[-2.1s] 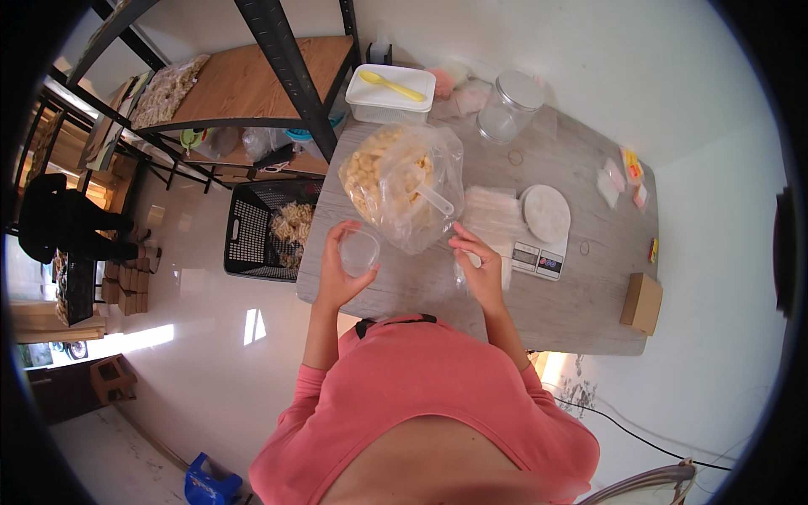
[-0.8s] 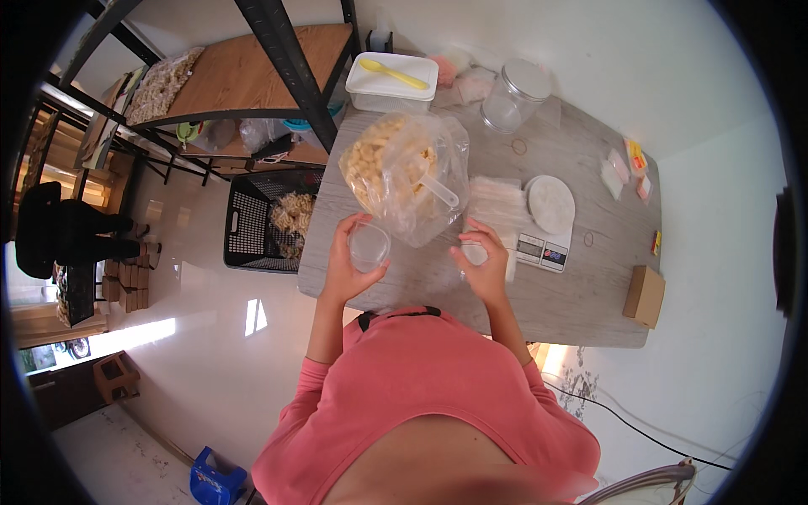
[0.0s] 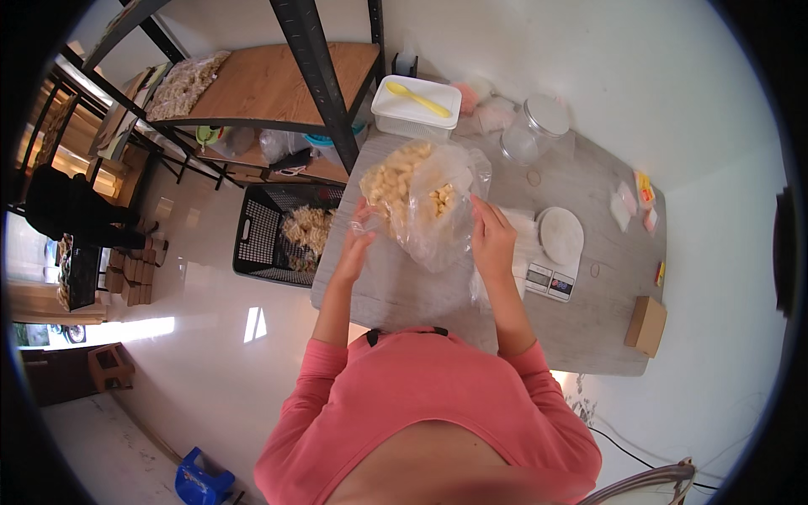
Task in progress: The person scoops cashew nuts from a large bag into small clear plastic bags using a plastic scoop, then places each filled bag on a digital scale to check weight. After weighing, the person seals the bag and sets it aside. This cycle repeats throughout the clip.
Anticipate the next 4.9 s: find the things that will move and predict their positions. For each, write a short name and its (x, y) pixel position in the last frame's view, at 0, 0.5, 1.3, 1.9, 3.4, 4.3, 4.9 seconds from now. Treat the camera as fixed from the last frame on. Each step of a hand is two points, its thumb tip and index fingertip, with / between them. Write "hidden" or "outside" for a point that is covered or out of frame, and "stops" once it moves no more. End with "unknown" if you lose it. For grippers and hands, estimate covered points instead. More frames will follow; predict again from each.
small clear zip bag: (370, 234) (381, 240) (397, 240) (387, 242) (438, 286) (390, 266) (394, 262)
clear plastic scoop: (444, 197) (430, 202) (432, 203) (446, 199) (461, 286) (436, 223) (429, 215)
left hand: (372, 236)/(374, 208) (384, 237)/(384, 208) (408, 248)/(400, 205) (403, 252)/(385, 208) (440, 304)/(433, 253) (403, 268)/(388, 234) (407, 270)/(397, 236)
right hand: (477, 212)/(473, 198) (454, 226)/(452, 216) (451, 218)/(446, 210) (475, 218)/(470, 211) (481, 273)/(484, 254) (468, 225)/(466, 219) (455, 235)/(451, 229)

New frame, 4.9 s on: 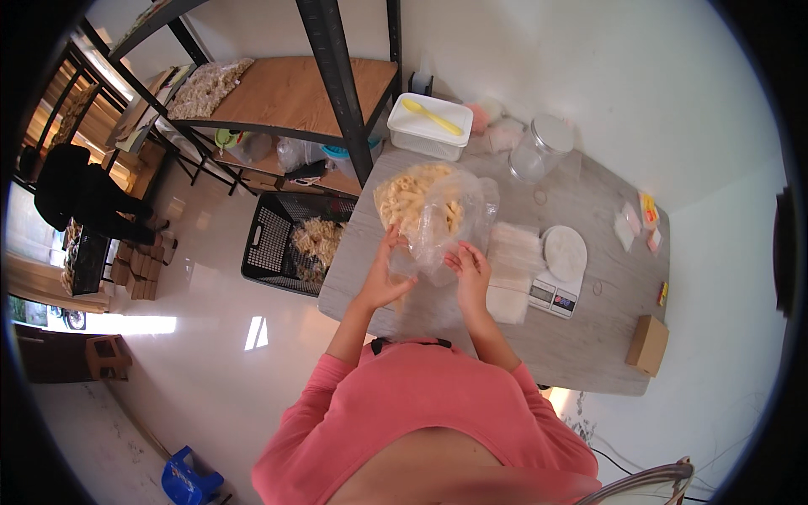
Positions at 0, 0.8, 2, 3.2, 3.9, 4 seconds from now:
small clear zip bag: (401, 270) (405, 274) (405, 301) (396, 268) (415, 295) (415, 297)
clear plastic scoop: (438, 227) (474, 228) (490, 268) (444, 232) (464, 280) (458, 286)
left hand: (414, 279)/(406, 246) (418, 290)/(401, 248) (418, 313)/(408, 268) (399, 254)/(396, 226) (426, 310)/(413, 264) (427, 311)/(415, 265)
right hand: (462, 247)/(458, 242) (510, 253)/(505, 247) (542, 272)/(540, 259) (474, 246)/(472, 242) (520, 275)/(519, 267) (510, 278)/(509, 271)

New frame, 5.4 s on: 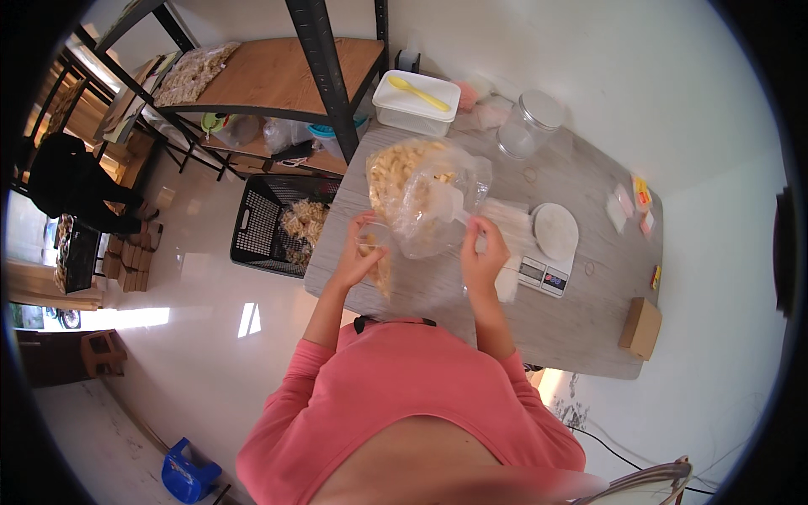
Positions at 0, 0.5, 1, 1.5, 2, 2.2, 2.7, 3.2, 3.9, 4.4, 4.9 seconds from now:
small clear zip bag: (376, 258) (371, 268) (370, 272) (377, 266) (376, 266) (374, 265) (374, 266) (369, 263) (370, 262) (429, 293) (463, 293)
clear plastic scoop: (448, 205) (493, 249) (450, 211) (435, 198) (432, 189) stops
tiny pale scrap: hidden hidden hidden hidden hidden hidden hidden hidden (439, 213) (542, 292) (599, 337)
left hand: (385, 250)/(373, 220) (382, 264)/(363, 232) (380, 269)/(365, 238) (390, 263)/(377, 231) (388, 261)/(377, 229) (387, 260)/(376, 227) (385, 260)/(373, 226) (383, 260)/(370, 228) (385, 268)/(368, 233) (438, 310)/(436, 263) (470, 307)/(471, 263)
right hand: (477, 227)/(478, 220) (541, 269)/(543, 264) (479, 234)/(479, 229) (450, 222)/(448, 212) (435, 219)/(430, 212) (432, 210)/(427, 204) (410, 185)/(411, 177) (412, 183)/(413, 178) (443, 217)/(445, 215) (536, 289)/(538, 288) (599, 338)/(599, 342)

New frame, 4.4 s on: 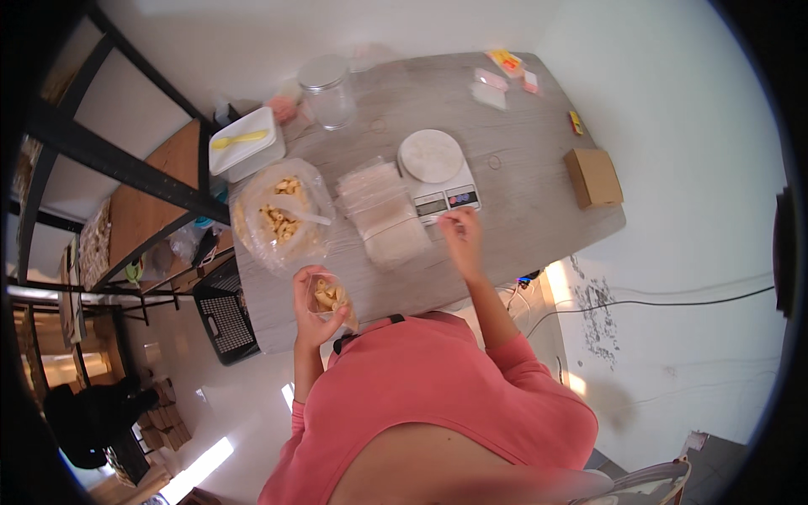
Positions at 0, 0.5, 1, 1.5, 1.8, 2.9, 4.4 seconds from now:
small clear zip bag: (330, 297) (360, 276) (366, 277) (365, 287) (368, 288) (302, 285) (288, 283)
clear plastic scoop: (290, 207) (290, 207) (290, 207) (290, 207) (290, 207) (291, 210) (321, 220)
tiny pale scrap: (447, 220) (557, 214) (569, 225) (564, 219) (561, 218) hidden hidden
left hand: (347, 306)/(319, 268) (377, 284)/(348, 247) (381, 281)/(350, 247) (381, 291)/(349, 258) (384, 293)/(352, 260) (277, 273)/(267, 252) (308, 285)/(272, 262)
right hand: (440, 221)/(442, 218) (558, 215)/(560, 218) (562, 224)/(567, 223) (563, 223)/(566, 221) (566, 222)/(571, 225) (327, 229)/(313, 216) (375, 203)/(363, 202)

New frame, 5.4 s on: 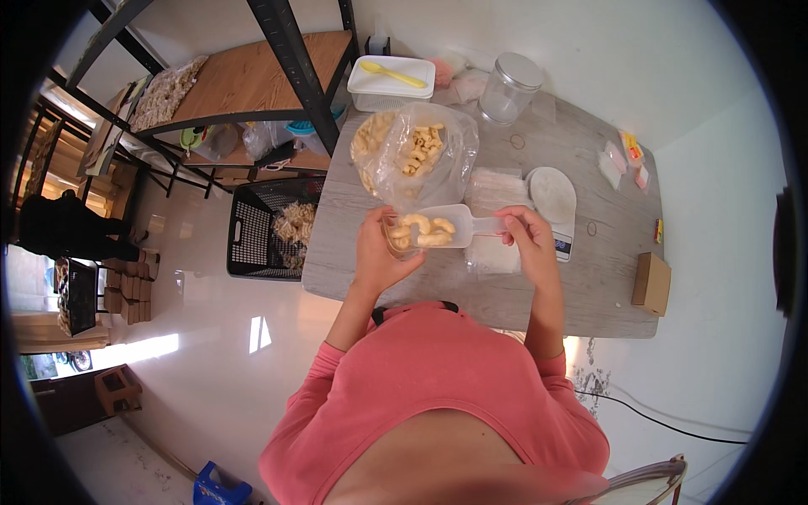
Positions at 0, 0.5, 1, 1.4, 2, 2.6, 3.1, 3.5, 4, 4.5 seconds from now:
small clear zip bag: (401, 239) (399, 238) (405, 234) (426, 231) (437, 236) (443, 235) (440, 232) (445, 240) (468, 255) (569, 201)
clear plastic scoop: (441, 227) (449, 204) (423, 165) stops
left hand: (422, 250)/(391, 209) (418, 251)/(387, 210) (428, 249)/(390, 200) (450, 245)/(403, 195) (446, 260)/(435, 204) (451, 245)/(440, 191) (442, 213)/(438, 191) (446, 221)/(445, 204) (478, 277)/(473, 246) (435, 262)/(442, 216)
right hand: (506, 218)/(496, 217) (508, 216)/(498, 211) (445, 188)/(449, 178) (427, 251)/(426, 208) (463, 213)/(458, 184) (456, 200)/(453, 179) (457, 200)/(462, 176) (460, 215)/(469, 186) (494, 246)/(499, 219) (590, 220)/(602, 218)

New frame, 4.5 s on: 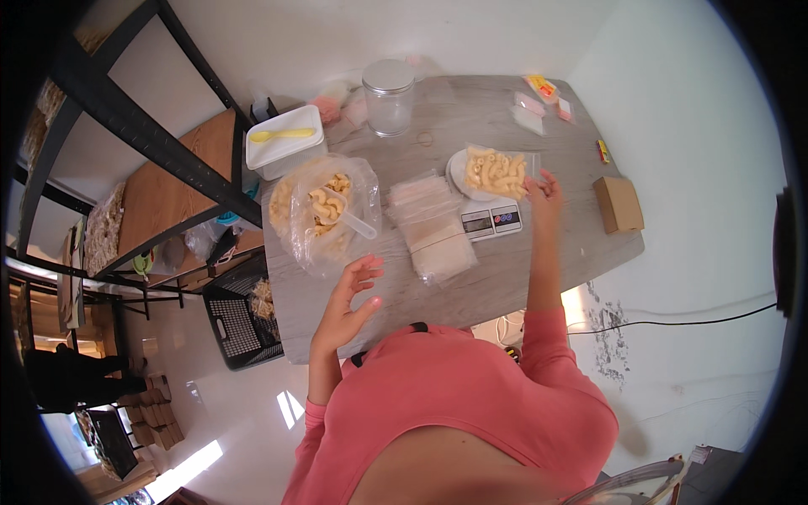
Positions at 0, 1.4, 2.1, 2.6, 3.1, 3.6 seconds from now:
small clear zip bag: (497, 172) (488, 172) (488, 172) (484, 169) (469, 211) (386, 272)
tiny pale scrap: hidden (581, 251) (588, 228) (588, 228) hidden hidden
left hand: (382, 299)/(370, 254) (400, 304)/(397, 273) (404, 302)/(400, 272) (397, 302)/(392, 269) (416, 269)/(403, 229) (373, 258)/(371, 238)
right hand: (525, 181)/(536, 172) (563, 262)/(575, 257) (552, 230)/(563, 224) (509, 185)/(513, 188) (490, 181)/(488, 171) (393, 260)/(395, 203)

